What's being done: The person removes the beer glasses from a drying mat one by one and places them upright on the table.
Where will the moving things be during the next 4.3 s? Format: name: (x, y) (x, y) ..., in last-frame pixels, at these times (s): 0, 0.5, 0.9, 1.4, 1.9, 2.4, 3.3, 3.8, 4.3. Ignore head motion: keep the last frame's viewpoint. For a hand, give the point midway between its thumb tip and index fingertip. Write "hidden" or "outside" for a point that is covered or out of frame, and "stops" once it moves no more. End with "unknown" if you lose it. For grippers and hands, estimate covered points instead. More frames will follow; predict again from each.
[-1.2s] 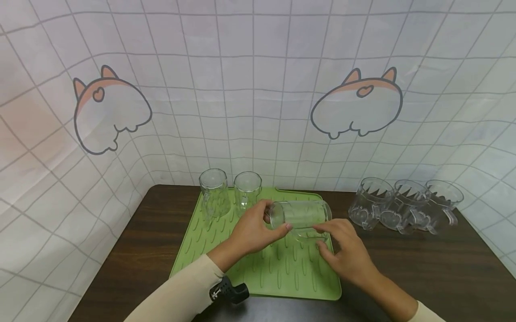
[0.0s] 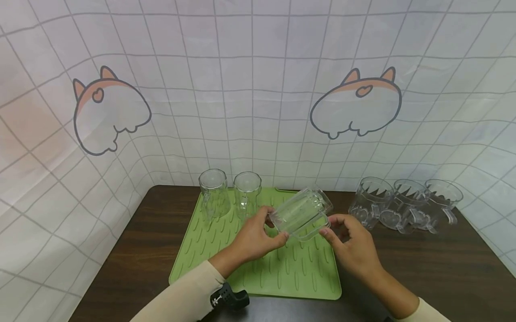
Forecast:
clear beer glass with handle: (301, 212) (301, 213) (300, 214) (296, 216) (301, 216) (313, 212) (332, 216) (340, 218) (351, 220)
left hand: (280, 219) (284, 223) (286, 227) (288, 226) (286, 226) (271, 239) (227, 246) (211, 254) (202, 256)
right hand: (321, 225) (319, 227) (312, 231) (306, 236) (308, 239) (320, 238) (339, 240) (350, 242) (361, 246)

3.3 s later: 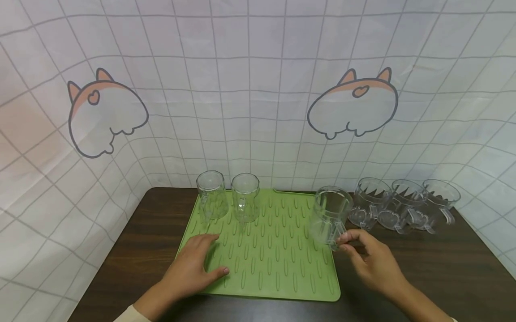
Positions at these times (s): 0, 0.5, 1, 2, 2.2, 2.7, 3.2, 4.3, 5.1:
clear beer glass with handle: (330, 216) (339, 218) (349, 220) (374, 227) (380, 230) (394, 233) (411, 233) (439, 236) (438, 235)
left hand: (225, 248) (209, 257) (200, 258) (193, 259) unknown
right hand: (337, 241) (348, 243) (359, 247) (387, 254) (392, 256) (407, 259) (423, 262) (450, 261) (449, 258)

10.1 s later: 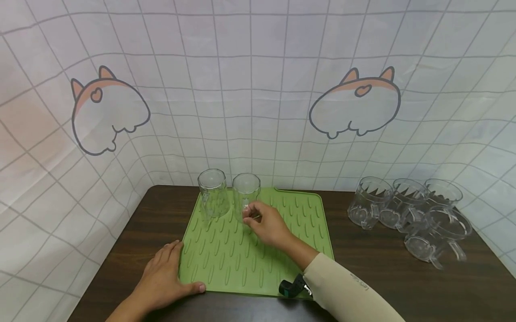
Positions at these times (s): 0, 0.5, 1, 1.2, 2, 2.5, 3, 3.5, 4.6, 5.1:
clear beer glass with handle: (247, 198) (256, 204) (273, 211) (279, 214) (292, 221) (293, 221) (292, 221) (291, 221) (289, 222) (287, 223)
right hand: (244, 215) (254, 222) (272, 233) (278, 235) (292, 244) (294, 243) (294, 241) (293, 240) (291, 242) (288, 243)

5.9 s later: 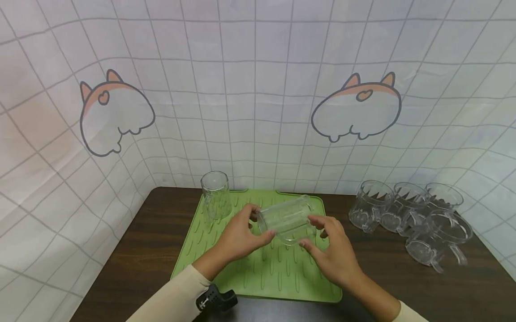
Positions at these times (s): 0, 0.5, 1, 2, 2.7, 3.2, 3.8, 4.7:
clear beer glass with handle: (286, 218) (285, 216) (286, 218) (301, 221) (340, 225) (362, 232) (384, 237) (400, 238)
left hand: (268, 219) (268, 222) (273, 230) (273, 235) (242, 242) (223, 247) (205, 254) (195, 259)
right hand: (302, 228) (303, 228) (298, 234) (303, 244) (345, 252) (370, 260) (392, 266) (407, 263)

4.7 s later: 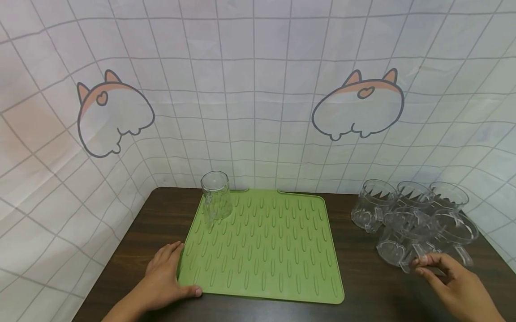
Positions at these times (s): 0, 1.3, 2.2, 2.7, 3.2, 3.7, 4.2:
right hand: (411, 264) (405, 234) (314, 209) (282, 206) (262, 206) (240, 209) (226, 212)

